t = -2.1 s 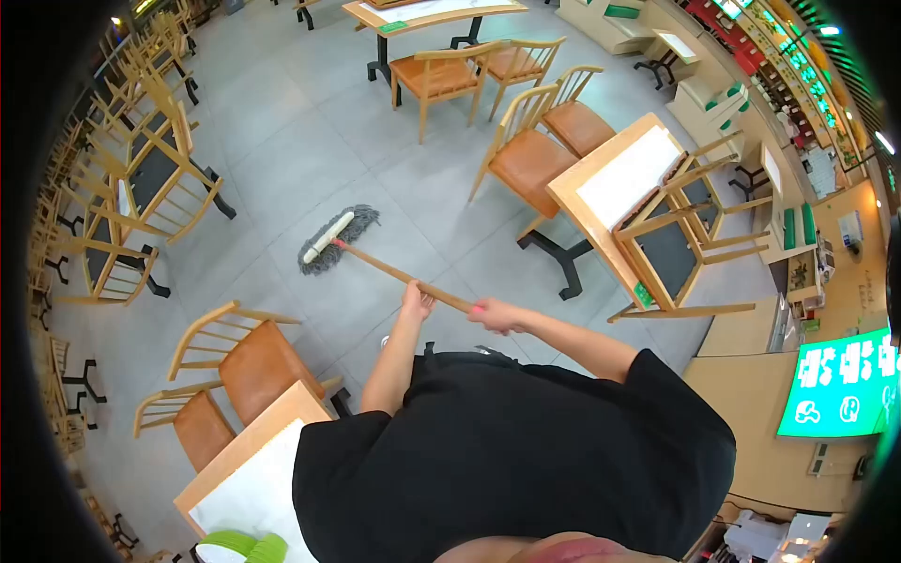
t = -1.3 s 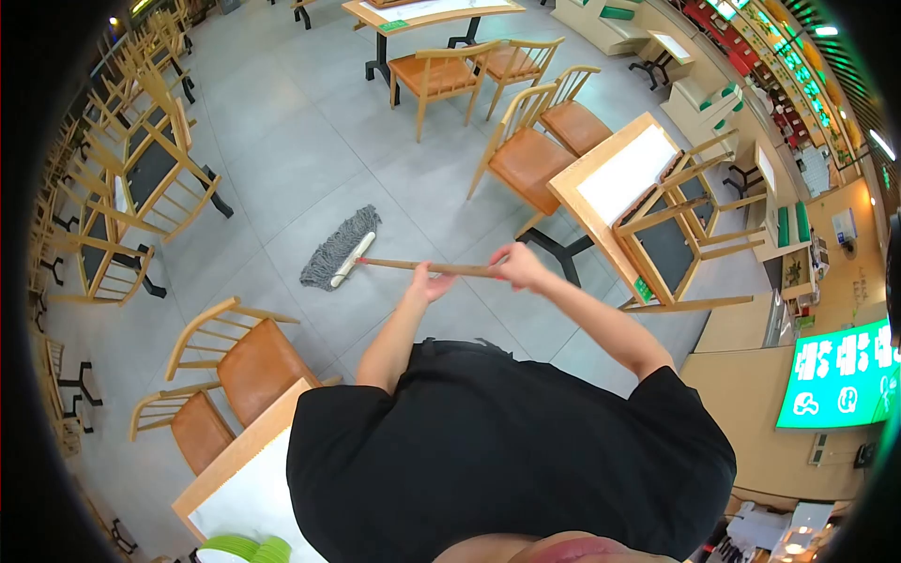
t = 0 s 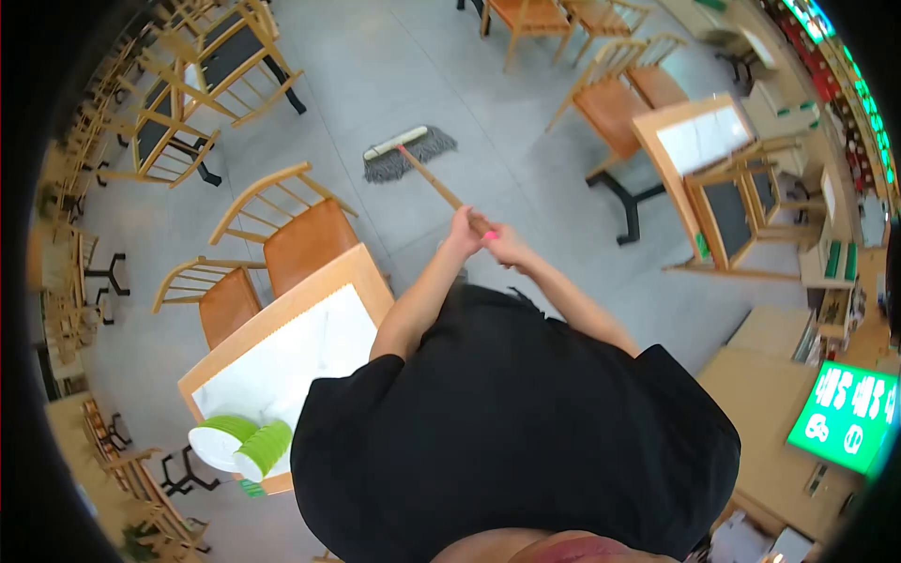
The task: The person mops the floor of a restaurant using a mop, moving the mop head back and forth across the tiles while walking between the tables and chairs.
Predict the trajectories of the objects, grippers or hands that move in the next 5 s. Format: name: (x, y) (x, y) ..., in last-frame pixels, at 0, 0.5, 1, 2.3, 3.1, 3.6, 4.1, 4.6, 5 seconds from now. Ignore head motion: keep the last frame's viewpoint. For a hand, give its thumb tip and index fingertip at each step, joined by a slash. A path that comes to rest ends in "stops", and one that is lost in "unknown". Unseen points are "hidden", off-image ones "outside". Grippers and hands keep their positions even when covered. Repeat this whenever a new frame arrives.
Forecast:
gray string mop with wooden handle: (431, 179) (448, 207) (374, 117) (415, 135) (454, 143) (456, 162) (413, 122) (446, 140) (475, 176)
left hand: (471, 206)/(479, 214) (487, 239)/(486, 248) (411, 140)/(414, 146) (459, 162)/(450, 160) (496, 169)/(502, 183) (478, 183)/(485, 196) (441, 160)/(447, 167) (494, 206)/(501, 178) (504, 239)/(513, 238)
right hand: (485, 241)/(481, 231) (506, 290)/(506, 277) (408, 158)/(416, 159) (468, 167)/(474, 174) (568, 226)/(569, 207) (521, 242)/(524, 225) (447, 173)/(447, 167) (505, 221)/(510, 225) (524, 257)/(531, 261)

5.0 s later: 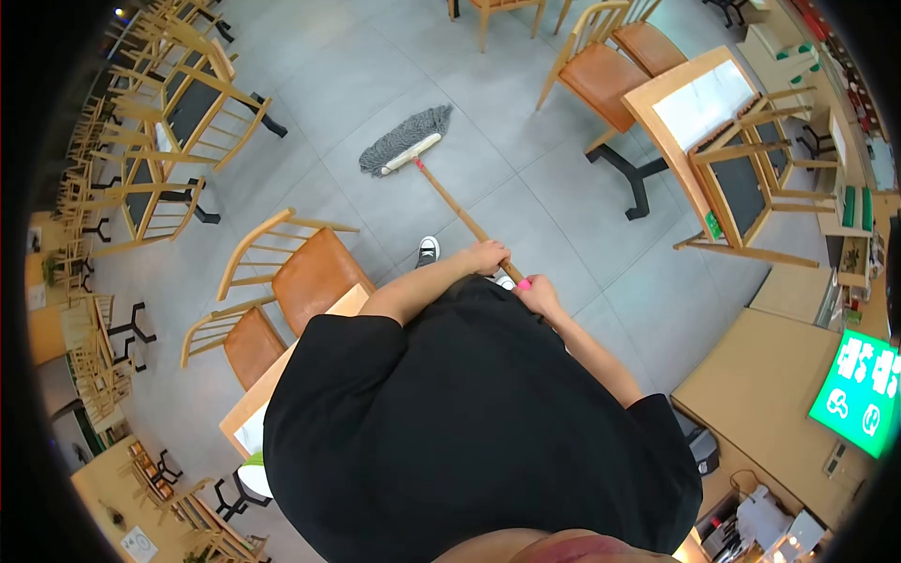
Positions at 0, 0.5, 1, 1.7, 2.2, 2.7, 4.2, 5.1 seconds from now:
gray string mop with wooden handle: (453, 205) (377, 145) (414, 171) (465, 219) (368, 170) (444, 209) (327, 130) (321, 33)
left hand: (495, 266)/(504, 262) (414, 187)/(423, 177) (473, 232)/(483, 220) (526, 301)/(529, 294) (408, 207)/(409, 204) (523, 271)/(521, 265) (370, 159)/(372, 159) (357, 58)/(356, 52)
right hand: (514, 289)/(523, 289) (417, 182)/(426, 191) (490, 249)/(498, 247) (553, 325)/(559, 310) (400, 230)/(408, 231) (543, 287)/(548, 295) (349, 159)/(352, 159) (342, 27)/(344, 27)

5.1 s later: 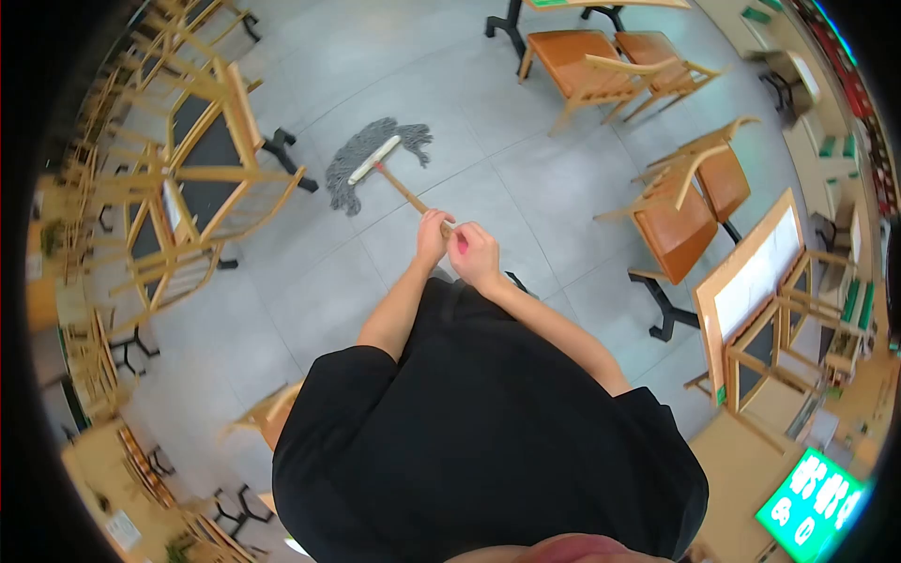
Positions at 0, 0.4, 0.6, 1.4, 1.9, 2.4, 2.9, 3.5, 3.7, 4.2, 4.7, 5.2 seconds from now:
gray string mop with wooden handle: (407, 194) (379, 143) (372, 144) (505, 418) (529, 475) (607, 482) (654, 483) (675, 517) (670, 529) (633, 486) (621, 504) (620, 534)
left hand: (452, 230)/(451, 221) (427, 179)/(425, 176) (426, 176)/(426, 173) (446, 441)/(446, 448) (475, 448)/(474, 452) (559, 470)/(559, 473) (618, 475)/(620, 477) (610, 521)/(611, 525) (611, 533)/(612, 536) (601, 464)/(602, 472) (589, 478)/(593, 478) (608, 518)/(606, 516)
right hand: (456, 234)/(458, 236) (473, 174)/(461, 172) (446, 169)/(437, 172) (423, 508)/(418, 498) (458, 476)/(455, 481) (583, 523)/(582, 517) (674, 518)/(671, 514) outside outside (635, 480)/(633, 479) (616, 489)/(616, 490) (623, 523)/(622, 526)

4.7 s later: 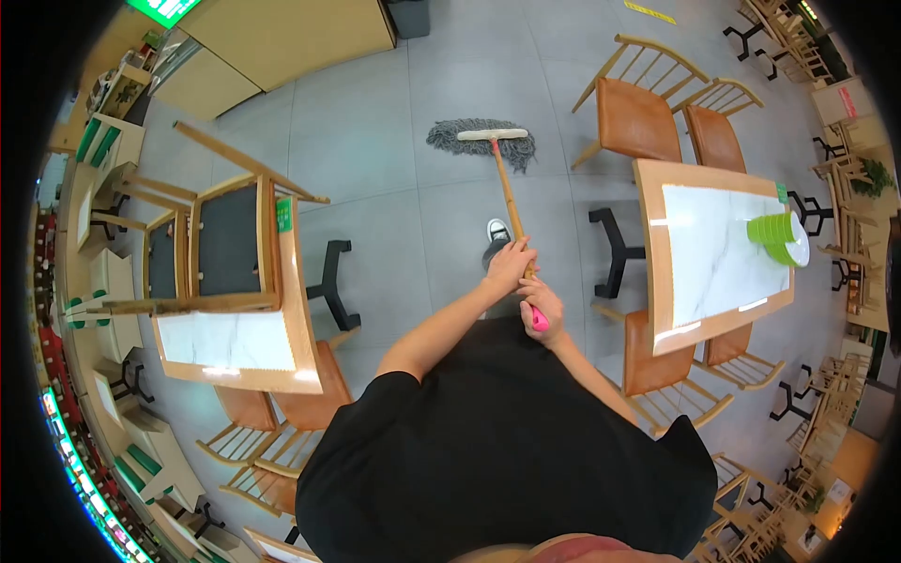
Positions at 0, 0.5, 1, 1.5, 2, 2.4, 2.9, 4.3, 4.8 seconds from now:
gray string mop with wooden handle: (507, 191) (506, 67) (477, 173) (430, 280) (478, 139) (468, 208) (472, 339) (474, 194) (462, 234)
left hand: (536, 270)/(529, 262) (511, 103)/(511, 106) (481, 251)/(483, 239) (426, 319)/(435, 325) (487, 153)/(489, 159) (479, 202)/(477, 213) (512, 339)/(485, 358) (444, 287)/(451, 293) (444, 335)/(459, 350)
right hand: (525, 301)/(527, 302) (507, 119)/(510, 111) (473, 300)/(470, 290) (401, 419)/(397, 409) (453, 91)/(473, 101) (443, 244)/(464, 241) (468, 481)/(493, 478) (462, 264)/(453, 282) (445, 295)/(446, 298)

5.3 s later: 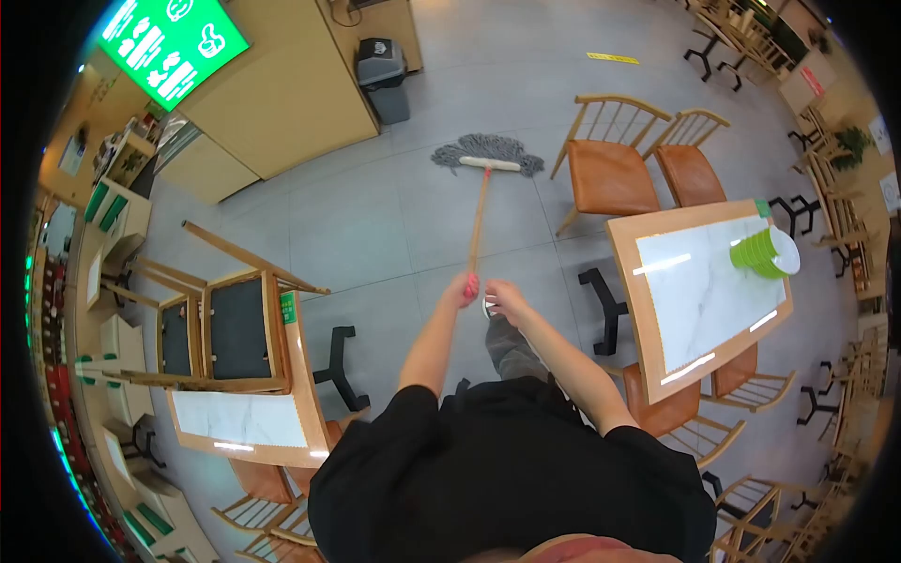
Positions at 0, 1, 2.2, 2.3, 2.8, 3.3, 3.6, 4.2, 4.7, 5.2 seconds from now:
gray string mop with wooden handle: (479, 221) (441, 354) (439, 392) (440, 391) (475, 276) (494, 251) (455, 343) (457, 310) (499, 224) (451, 314)
left hand: (469, 267)/(474, 275) (428, 437)/(432, 452) (438, 460)/(439, 466) (439, 461)/(438, 467) (482, 343)/(477, 355) (490, 297)/(497, 306) (426, 419)/(435, 430) (448, 402)/(448, 414) (525, 290)/(524, 299) (438, 436)/(431, 445)
right hand: (487, 282)/(484, 285) (436, 399)/(434, 399) (432, 421)/(436, 423) (434, 421)/(438, 424) (463, 318)/(464, 323) (489, 289)/(485, 300) (436, 372)/(437, 376) (445, 366)/(446, 367) (498, 268)/(503, 271) (430, 368)/(431, 369)

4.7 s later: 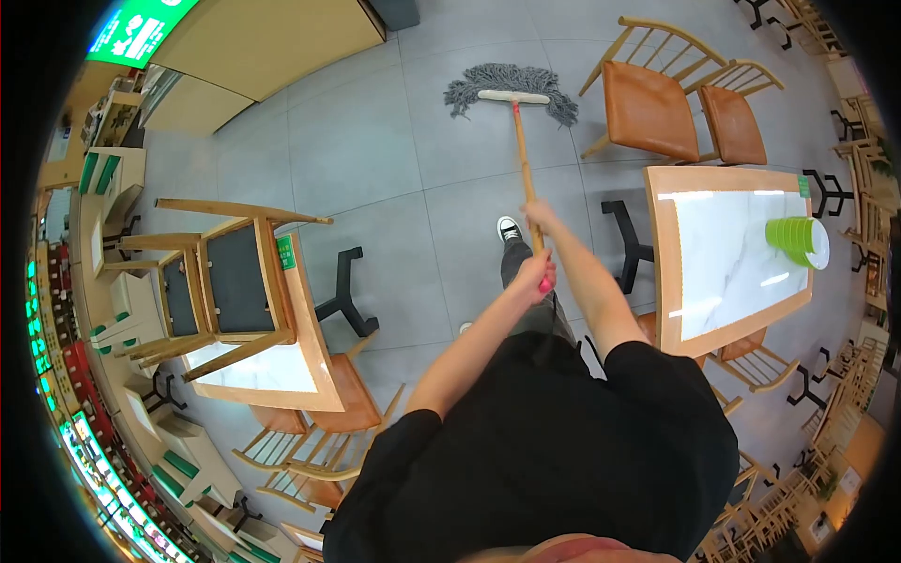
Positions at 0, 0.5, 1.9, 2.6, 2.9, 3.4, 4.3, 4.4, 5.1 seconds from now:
gray string mop with wooden handle: (524, 162) (463, 283) (456, 263) (472, 223) (492, 178) (434, 276) (501, 153) (495, 158) (439, 330)
left hand: (550, 249)/(548, 259) (446, 419)/(439, 427) (449, 386)/(443, 397) (484, 317)/(482, 330) (512, 231)/(521, 235) (431, 373)/(433, 380) (508, 198)/(515, 213) (499, 208)/(504, 223) (434, 396)/(442, 406)
right hand: (519, 209)/(524, 212) (439, 332)/(440, 333) (439, 295)/(445, 302) (470, 268)/(471, 271) (508, 234)/(504, 240) (428, 348)/(435, 349) (526, 226)/(513, 234) (516, 231)/(503, 242) (431, 354)/(435, 362)

